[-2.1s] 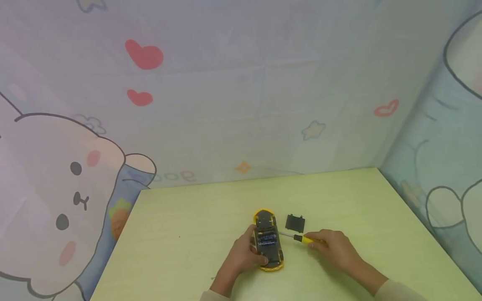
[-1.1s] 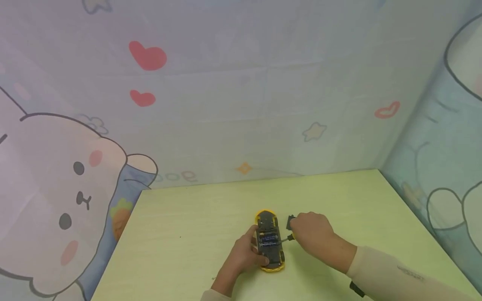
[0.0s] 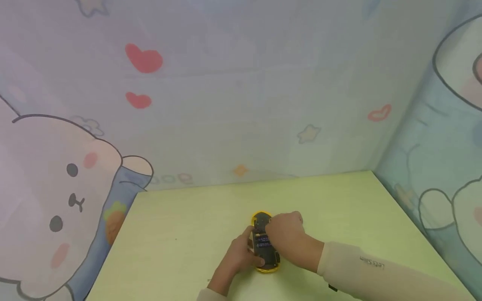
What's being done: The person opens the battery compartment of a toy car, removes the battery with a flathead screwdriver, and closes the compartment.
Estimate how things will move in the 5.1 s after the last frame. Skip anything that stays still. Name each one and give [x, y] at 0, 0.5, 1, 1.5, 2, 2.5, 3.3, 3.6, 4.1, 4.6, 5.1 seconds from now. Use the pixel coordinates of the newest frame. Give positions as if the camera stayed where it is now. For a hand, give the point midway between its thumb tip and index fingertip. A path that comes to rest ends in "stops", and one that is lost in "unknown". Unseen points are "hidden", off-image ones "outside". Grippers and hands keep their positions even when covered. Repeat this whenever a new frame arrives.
yellow-handled screwdriver: hidden [298, 237] [297, 243] [300, 242] [304, 241] [315, 237] [327, 238] [329, 238] stops
right hand: [276, 234] [294, 235] [294, 239] [296, 239] [298, 239] [309, 235] [320, 237] [322, 237] [324, 233] [292, 232] [270, 241]

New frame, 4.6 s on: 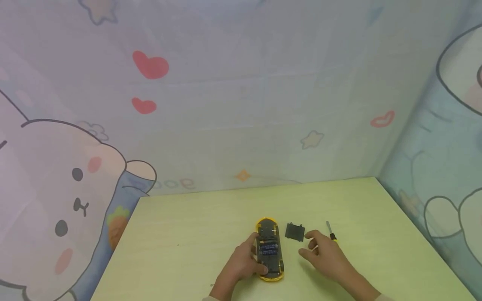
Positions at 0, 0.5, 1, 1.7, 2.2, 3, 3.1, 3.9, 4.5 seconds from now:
right hand: [297, 238] [274, 247] [274, 246] [275, 245] [268, 250] [273, 249] [273, 248] [276, 247] [270, 245]

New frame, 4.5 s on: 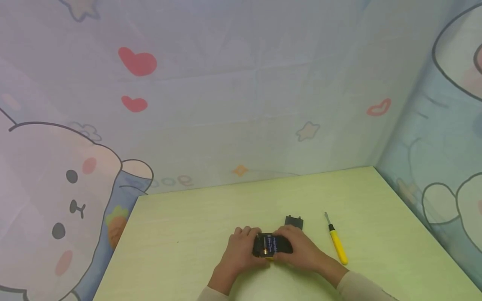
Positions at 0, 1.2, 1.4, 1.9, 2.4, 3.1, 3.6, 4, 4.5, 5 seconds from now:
dark blue AA battery: [274, 245] [274, 242] [274, 242] [286, 231] [310, 226] [316, 232] [316, 232] [317, 235] [319, 240] [319, 240]
right hand: [269, 239] [271, 236] [270, 236] [275, 226] [294, 220] [307, 229] [304, 225] [277, 227] [261, 237] [261, 238]

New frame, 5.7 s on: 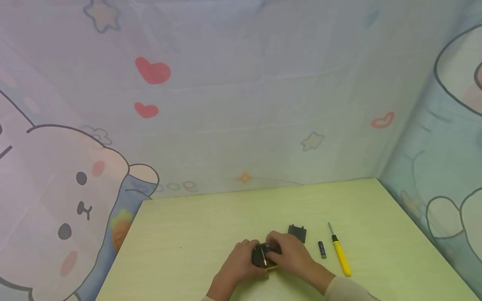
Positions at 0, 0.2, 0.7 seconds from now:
dark blue AA battery: [268, 249] [269, 249] [281, 235]
right hand: [263, 243] [263, 242] [274, 231]

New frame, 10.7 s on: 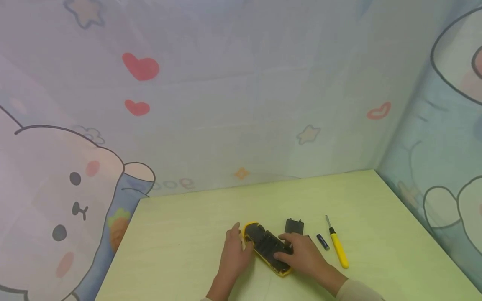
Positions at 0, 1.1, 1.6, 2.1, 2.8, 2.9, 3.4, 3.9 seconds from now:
left hand: [243, 227] [261, 238] stops
right hand: [272, 241] [269, 241] [271, 242] [281, 226] [286, 219] [286, 220] [288, 220] [289, 219]

